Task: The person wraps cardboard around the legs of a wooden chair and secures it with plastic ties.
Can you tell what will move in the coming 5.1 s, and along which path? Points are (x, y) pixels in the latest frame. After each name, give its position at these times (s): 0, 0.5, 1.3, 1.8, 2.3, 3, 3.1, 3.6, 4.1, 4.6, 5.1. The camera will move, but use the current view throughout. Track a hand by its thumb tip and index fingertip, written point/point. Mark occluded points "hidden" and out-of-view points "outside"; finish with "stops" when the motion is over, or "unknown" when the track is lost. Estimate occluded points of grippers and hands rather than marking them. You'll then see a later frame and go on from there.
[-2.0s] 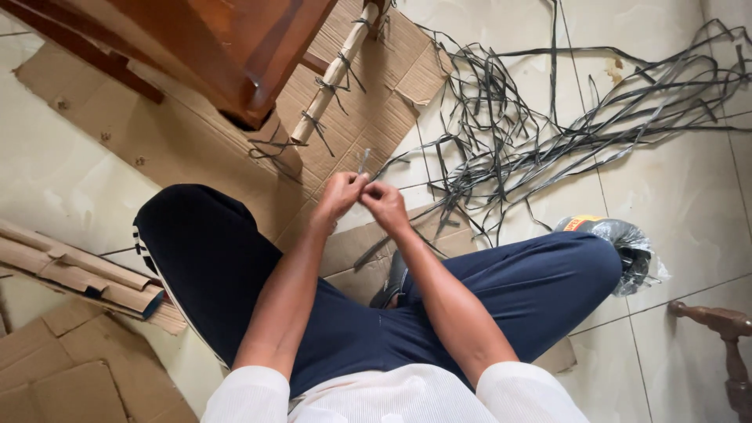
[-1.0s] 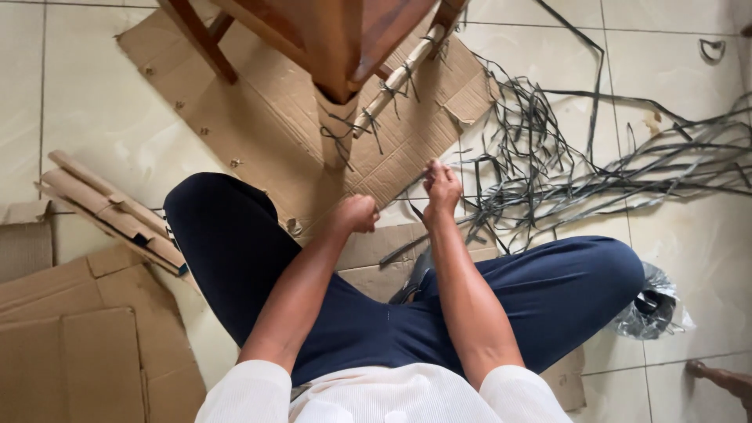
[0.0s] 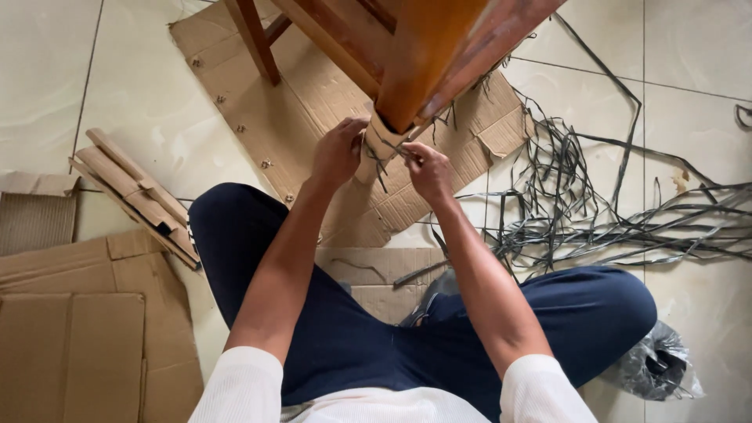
black plastic tie: (383, 139) (371, 142) (384, 152) (383, 155) (374, 167) (372, 176) (370, 177) (370, 173) stops
left hand: (358, 137)/(370, 122) (346, 143)/(349, 139) (363, 166)/(365, 171) (366, 158)/(371, 157) (364, 164)/(366, 167) (369, 168)/(370, 171) (367, 169)/(372, 170) (369, 178)/(368, 173) (365, 178)/(362, 177) (363, 176)/(359, 177) (361, 165)/(359, 168)
right hand: (407, 153)/(406, 146) (394, 154)/(396, 150) (399, 169)/(397, 173) (395, 173)/(392, 175) (370, 183)/(368, 181) (387, 175)/(380, 174) (379, 178)/(377, 173) (374, 184)/(372, 174) (376, 188)/(373, 176) (375, 188)/(365, 172) (368, 176)/(370, 172)

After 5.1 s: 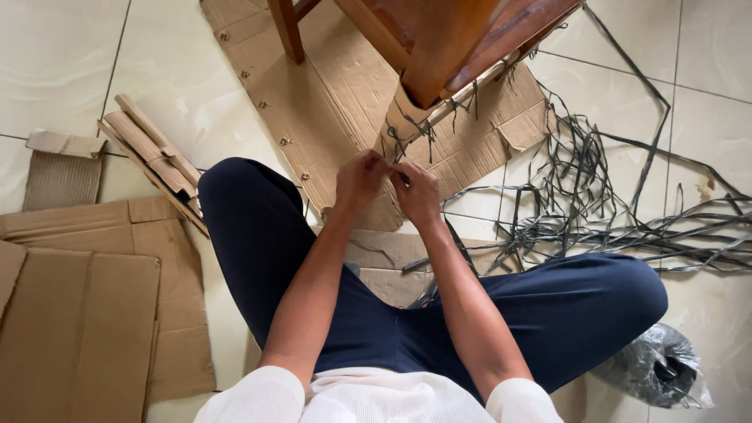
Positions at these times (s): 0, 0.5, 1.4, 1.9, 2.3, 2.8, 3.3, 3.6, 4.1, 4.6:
left hand: (385, 161)/(382, 164) (383, 158)/(386, 162) (383, 167)/(384, 164) (372, 155)/(369, 155) (368, 154)/(363, 153) (370, 162)/(382, 154) (376, 169)/(379, 166) (370, 160)/(376, 160) (369, 166)/(376, 163) (400, 176)/(393, 178)
right hand: (391, 173)/(394, 168) (393, 168)/(396, 166) (395, 172)/(396, 165) (412, 162)/(416, 161) (418, 157)/(426, 156) (415, 165)/(411, 158) (405, 172)/(401, 169) (417, 160)/(413, 157) (411, 171)/(411, 168) (393, 180)/(393, 184)

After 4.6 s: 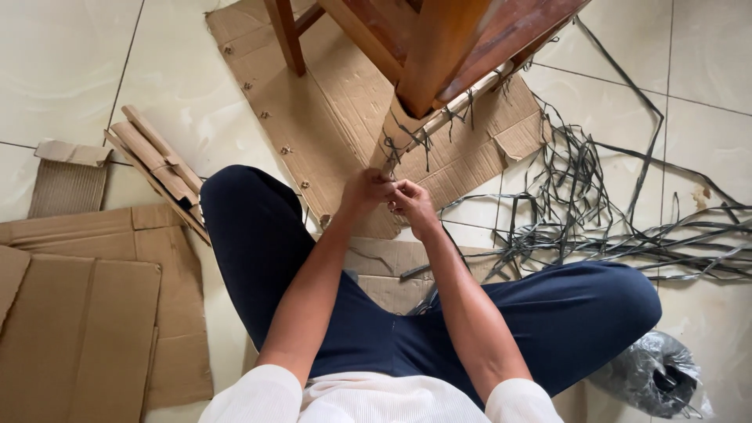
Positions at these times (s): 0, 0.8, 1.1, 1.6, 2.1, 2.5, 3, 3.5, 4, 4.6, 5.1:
left hand: (397, 184)/(391, 186) (387, 187)/(387, 181) (381, 180)/(378, 176) (382, 176)/(379, 177) (379, 165)/(382, 172) (381, 163)/(385, 170) (380, 164)/(383, 173) (377, 165)/(376, 172) stops
right hand: (391, 188)/(391, 192) (395, 172)/(398, 174) (392, 175)/(394, 169) (393, 175)/(390, 168) (392, 175)/(389, 169) (390, 171)/(393, 166) (390, 172)/(390, 167) (387, 175)/(386, 169) (390, 175)/(387, 168) (390, 173)/(389, 168) (389, 177)/(387, 180)

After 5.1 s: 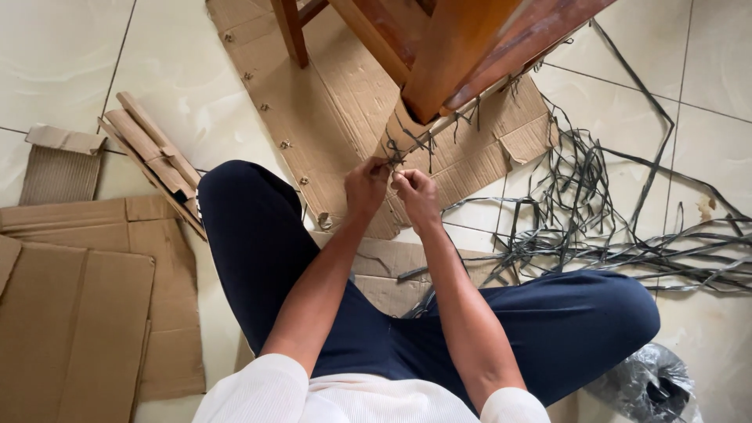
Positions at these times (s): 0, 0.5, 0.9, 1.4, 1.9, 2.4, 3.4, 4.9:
black plastic tie: (394, 166) (393, 166) (395, 166) (400, 161) (398, 147) stops
black plastic tie: hidden hidden hidden hidden hidden hidden (499, 187) (440, 179)
left hand: (387, 166)/(384, 162) (386, 163)/(384, 163) (388, 169)/(388, 168) (397, 172)/(395, 171) (398, 160)/(392, 165) (422, 170)/(418, 168) (458, 223)/(454, 218) (435, 169)/(439, 177)
right hand: (397, 174)/(395, 177) (397, 178)/(393, 182) (399, 180)/(395, 184) (429, 174)/(422, 170) (482, 177)/(475, 171) (459, 190)/(454, 189) (528, 217)/(528, 216) (451, 188)/(446, 184)

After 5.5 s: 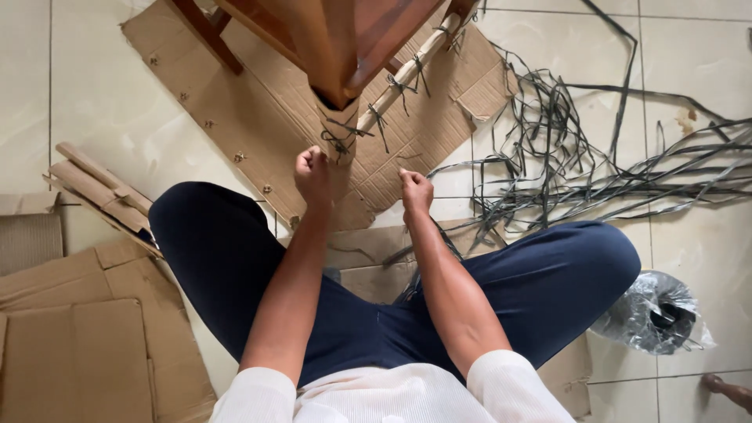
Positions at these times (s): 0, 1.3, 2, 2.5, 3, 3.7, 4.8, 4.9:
black plastic tie: (362, 172) (339, 165) (340, 165) (339, 169) (336, 161) (327, 149) (326, 176) (329, 178)
left hand: (316, 148)/(318, 150) (309, 148)/(317, 131) (312, 150)/(315, 148) (316, 176)/(320, 159) (299, 144)/(302, 134) (300, 137)/(304, 142) (331, 177)/(328, 175) (334, 179)/(330, 177)
right hand: (402, 170)/(400, 175) (351, 135)/(354, 149) (358, 142)/(351, 147) (356, 145)/(351, 148) (355, 140)/(348, 146) (353, 142)/(350, 144) (327, 188)/(331, 190) (329, 191)/(332, 195)

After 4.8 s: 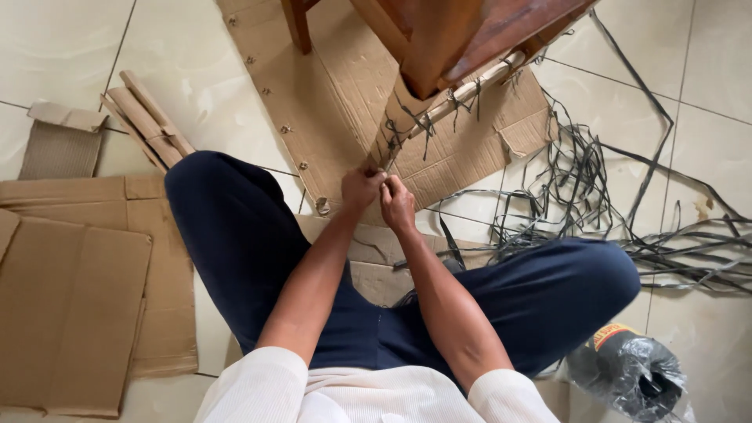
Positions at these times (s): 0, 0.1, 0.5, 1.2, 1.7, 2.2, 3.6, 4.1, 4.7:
right hand: (383, 182)/(385, 186) (383, 185)/(384, 190) (380, 190)/(377, 187) (391, 181)/(392, 180) (388, 169)/(393, 169) (393, 170)/(395, 168) (388, 166)/(392, 162) (390, 171)/(390, 164) (395, 168)/(399, 166)

